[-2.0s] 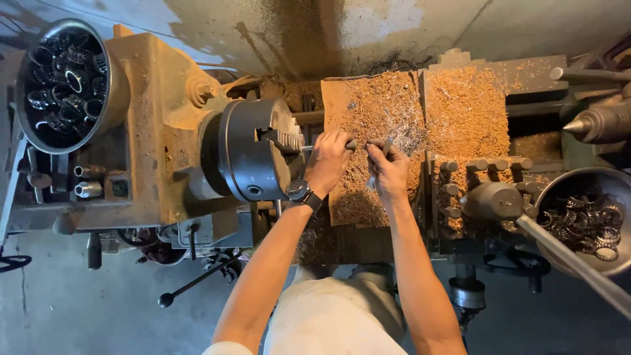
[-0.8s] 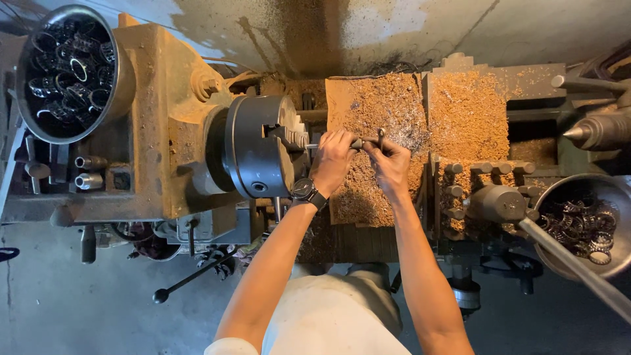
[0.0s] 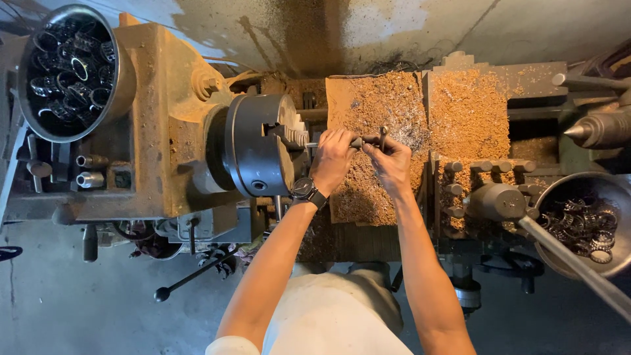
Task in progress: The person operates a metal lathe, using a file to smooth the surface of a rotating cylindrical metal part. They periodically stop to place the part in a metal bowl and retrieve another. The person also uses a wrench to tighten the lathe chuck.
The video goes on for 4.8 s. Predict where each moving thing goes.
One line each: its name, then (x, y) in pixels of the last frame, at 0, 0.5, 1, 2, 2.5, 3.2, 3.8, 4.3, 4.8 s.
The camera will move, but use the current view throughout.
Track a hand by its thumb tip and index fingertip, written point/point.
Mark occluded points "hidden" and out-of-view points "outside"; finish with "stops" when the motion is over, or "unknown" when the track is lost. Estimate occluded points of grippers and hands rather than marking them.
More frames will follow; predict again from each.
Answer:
small metal wrench: (383, 140) (380, 141) (383, 139) (377, 140) (377, 141) (376, 139) (382, 146) (371, 154) (367, 160)
left hand: (354, 149)/(354, 139) (354, 149)/(355, 138) (354, 150)/(355, 135) (354, 150)/(355, 135) (353, 149)/(353, 134) (354, 150)/(355, 135) (353, 150)/(355, 135) (354, 149)/(354, 131) (349, 164)/(343, 142)
right hand: (366, 147)/(365, 138) (366, 144)/(363, 140) (366, 143)/(365, 142) (367, 137)/(368, 147) (368, 144)/(366, 146) (367, 139)/(369, 150) (384, 142)/(377, 143) (364, 156)/(366, 142) (361, 164)/(365, 146)

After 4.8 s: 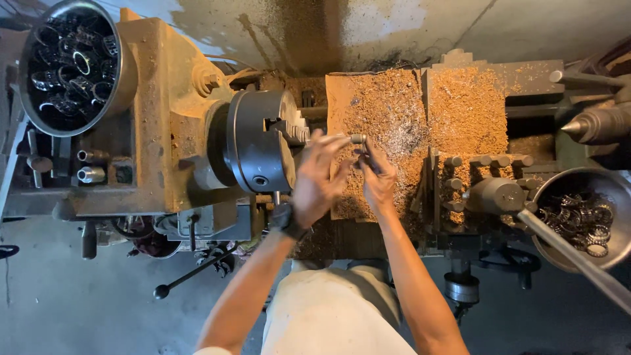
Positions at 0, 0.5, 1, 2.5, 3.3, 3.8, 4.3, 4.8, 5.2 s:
small metal wrench: (367, 156) (381, 150) (367, 148) (351, 212) (370, 207) (375, 212) (374, 165) (366, 230) (375, 268)
round steel lathe chuck: (262, 141) (265, 140) (264, 141) (261, 142) (261, 142) (266, 139) (267, 138) (272, 134) (262, 121)
left hand: (350, 159)/(344, 136) (261, 111)/(240, 94) (253, 108)/(238, 99) (203, 226)/(199, 235) (246, 201)/(230, 180) (262, 101)/(246, 85) (254, 96)/(240, 85) (258, 80)/(256, 82) (244, 73)/(241, 73)
right hand: (361, 160)/(365, 141) (376, 158)/(381, 138) (363, 159)/(368, 139) (355, 228)/(352, 215) (370, 228)/(373, 210) (374, 231)/(369, 221) (377, 184)/(375, 174) (370, 255)/(370, 243) (381, 289)/(381, 280)

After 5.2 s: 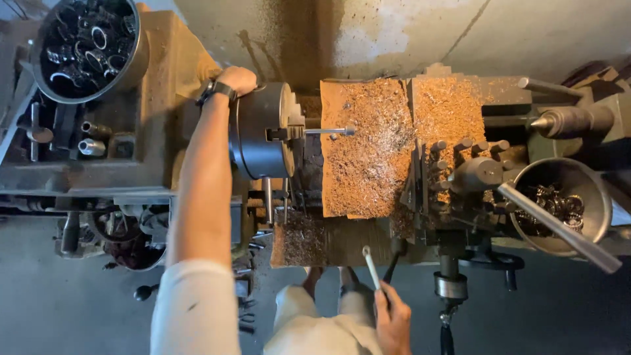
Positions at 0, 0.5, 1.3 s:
small metal wrench: (373, 270) (369, 140) (361, 134)
round steel lathe chuck: (263, 130) (273, 138) (273, 139)
left hand: (250, 83)/(247, 83) (246, 139)/(241, 130) (245, 137)/(241, 129)
right hand: (379, 291)/(379, 282) (376, 159)/(378, 141) (368, 157)/(365, 140)

